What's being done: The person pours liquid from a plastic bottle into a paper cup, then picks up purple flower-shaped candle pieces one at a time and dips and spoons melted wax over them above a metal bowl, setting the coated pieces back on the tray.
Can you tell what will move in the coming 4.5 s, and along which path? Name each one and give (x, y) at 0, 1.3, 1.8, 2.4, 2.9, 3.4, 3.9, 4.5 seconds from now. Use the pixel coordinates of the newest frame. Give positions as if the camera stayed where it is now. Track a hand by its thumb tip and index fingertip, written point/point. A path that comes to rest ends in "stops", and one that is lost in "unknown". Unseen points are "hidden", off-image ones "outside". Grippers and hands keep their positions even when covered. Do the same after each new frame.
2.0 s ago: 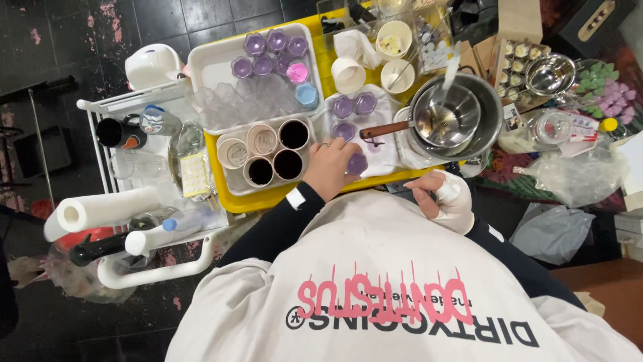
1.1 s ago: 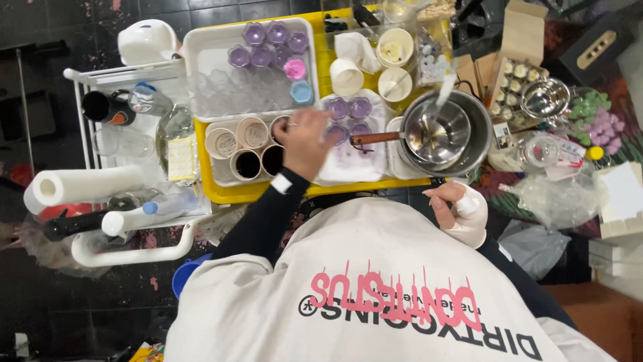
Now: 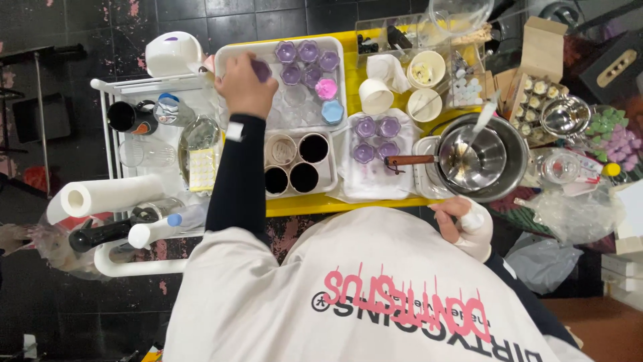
purple flower-shaped candle mold: (259, 70) (378, 170) stops
purple flower-shaped candle mold: (291, 74) (291, 74) (291, 74) (285, 64) (372, 168) (407, 173) (408, 169) hidden
left hand: (272, 83)/(253, 61) (349, 151)/(333, 122) (309, 88)/(276, 51) (294, 72)/(251, 36) (369, 180)/(361, 154) (400, 182)/(396, 163) (404, 165)/(383, 144) (393, 155)/(374, 129)
right hand: (439, 211)/(438, 207) (445, 221)/(443, 219) (442, 217)/(440, 214) (446, 216)/(446, 213) (451, 216)/(450, 213) (478, 224)/(477, 223) (490, 222)/(487, 220) (496, 224)/(496, 223)

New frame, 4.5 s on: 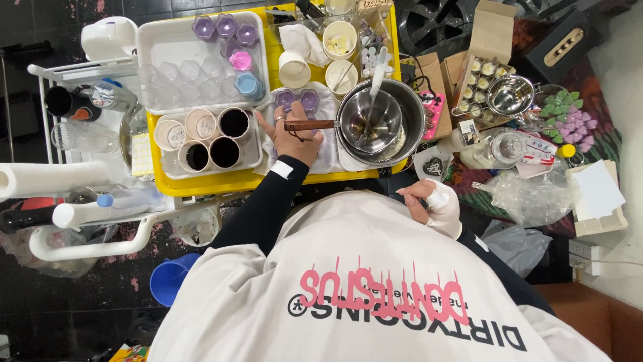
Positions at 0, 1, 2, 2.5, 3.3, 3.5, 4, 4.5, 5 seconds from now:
purple flower-shaped candle mold: (204, 27) (213, 24) (206, 21) (312, 93) (332, 92) (335, 100) stops
left hand: (321, 134)/(300, 107) (231, 54)/(224, 39) (223, 45)/(200, 20) (313, 114)/(317, 87) (332, 106)/(328, 88) (334, 114)/(328, 91) (322, 130)/(305, 99) (327, 133)/(308, 117) (321, 138)/(306, 122)
right hand: (405, 196)/(405, 195) (381, 187)/(378, 184) (363, 193)/(360, 191) (369, 197)/(367, 193) (386, 195)/(384, 194) (386, 195)/(383, 193) (390, 194)/(388, 194) stops

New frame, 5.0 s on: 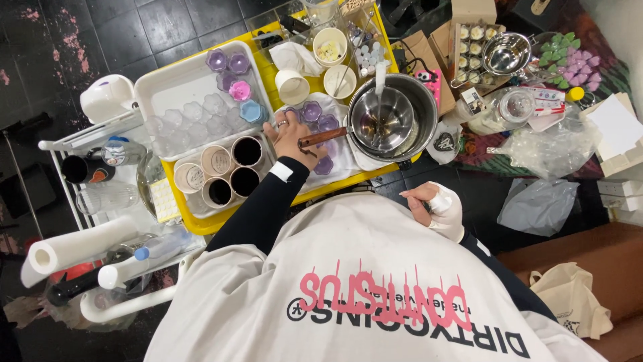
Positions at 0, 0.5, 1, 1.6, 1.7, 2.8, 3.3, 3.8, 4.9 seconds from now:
purple flower-shaped candle mold: (217, 60) (217, 60) (217, 60) (198, 65) (195, 67) (311, 137) (311, 135) hidden (297, 173)
left hand: (324, 155)/(306, 143) (312, 156)/(296, 143) (211, 73)/(219, 45) (223, 84)/(203, 68) (226, 87)/(206, 72) (348, 158)/(336, 135) (351, 151)/(329, 134) (335, 166)/(301, 146) (313, 172)/(285, 167)
right hand: (410, 198)/(406, 198) (408, 193)/(405, 192) (405, 189)/(403, 186) (408, 182)/(405, 181) (409, 182)/(405, 180) (433, 194)/(430, 193) (441, 187)/(441, 186) (448, 155)/(444, 152) (368, 61)/(376, 50)

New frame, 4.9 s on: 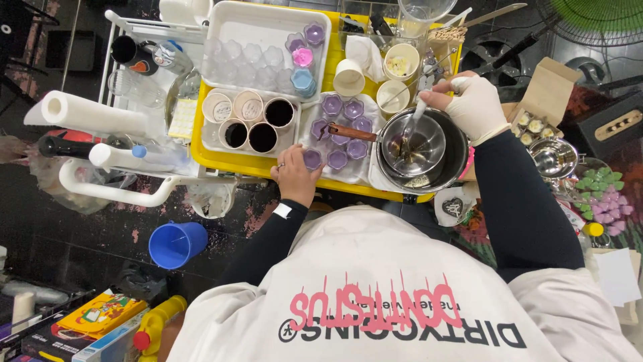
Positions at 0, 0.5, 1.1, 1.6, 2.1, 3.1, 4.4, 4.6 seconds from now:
purple flower-shaped candle mold: (311, 159) (297, 161) (351, 156) (384, 150) (392, 139) (393, 160) (386, 161) (384, 153)
white-handled metal palette knife: (415, 118) (421, 133) (444, 159) (469, 163) (470, 172) (461, 170) (429, 167) (425, 163)
left hand: (323, 167)/(302, 150) (316, 164)/(289, 152) (371, 167)/(346, 140) (386, 166)/(383, 133) (383, 117)/(399, 124) (385, 132)/(404, 147) (405, 176)/(402, 154) (409, 165)/(399, 141)
right hand: (423, 99)/(435, 94) (436, 121)/(438, 118) (450, 168)/(440, 163) (498, 177)/(480, 171) (513, 236)/(500, 212) (478, 193)/(465, 191) (452, 183)/(441, 182) (449, 183)/(438, 181)

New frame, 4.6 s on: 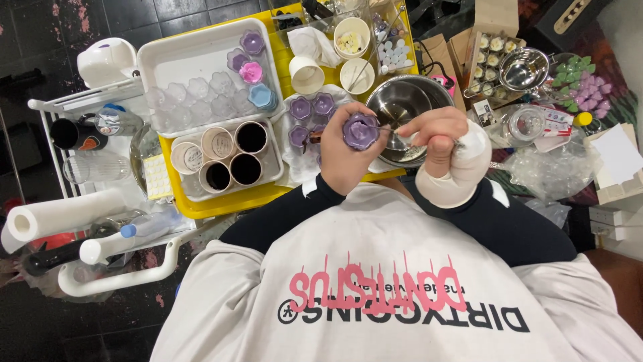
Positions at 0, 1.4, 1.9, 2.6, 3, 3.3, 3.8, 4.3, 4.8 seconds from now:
purple flower-shaped candle mold: (360, 132) (394, 132) (384, 125) (387, 122) (378, 121) (370, 121) (358, 122) (356, 126) (365, 123)
white-handled metal palette knife: (400, 131) (450, 118) (434, 115) (430, 106) (433, 106) (425, 109) (411, 135) (415, 124) (425, 124)
left hand: (388, 133)/(370, 114) (412, 153)/(409, 113) (387, 143)/(381, 105) (370, 117)/(375, 108) (364, 113)/(368, 102) (354, 120)/(361, 101) (357, 142)/(351, 105) (358, 143)/(353, 104) (377, 142)/(361, 111)
right hand: (432, 138)/(420, 140) (518, 109)/(485, 112) (489, 84)/(468, 98) (486, 75)/(466, 89) (488, 73)/(468, 87) (477, 96)/(464, 104) (418, 147)/(414, 146) (432, 129)/(425, 130) (448, 128)/(442, 130)

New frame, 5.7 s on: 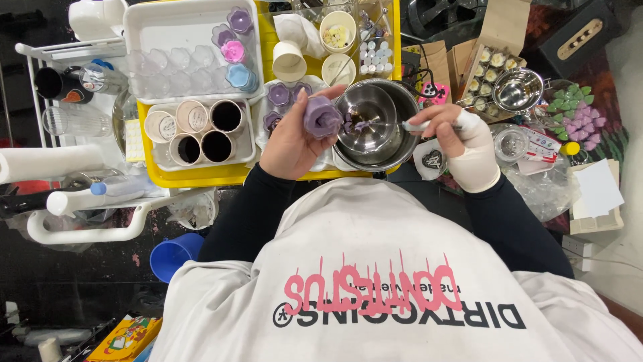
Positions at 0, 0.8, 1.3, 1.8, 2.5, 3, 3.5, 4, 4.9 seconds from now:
purple flower-shaped candle mold: (323, 118) (317, 125) (332, 109) (352, 114) (347, 120) (350, 126) (352, 121) (360, 110) (366, 108)
white-handled metal palette knife: (402, 125) (406, 118) (433, 101) (401, 146) (384, 153) (389, 149) (388, 125) (391, 131) (389, 145)
left hand: (301, 92)/(339, 88) (299, 103)/(327, 101) (309, 91)/(333, 90) (340, 89)/(352, 94) (338, 94)/(349, 101) (343, 98)/(353, 107) (347, 91)/(358, 105) (361, 79)/(367, 95) (373, 84)/(371, 96)
right hand: (434, 127)/(426, 136) (448, 97)/(440, 119) (507, 98)/(475, 107) (430, 204)/(425, 176) (393, 211)/(404, 190) (400, 187)/(404, 177) (410, 139)/(409, 140) (401, 175)/(408, 159) (392, 185)/(401, 178)

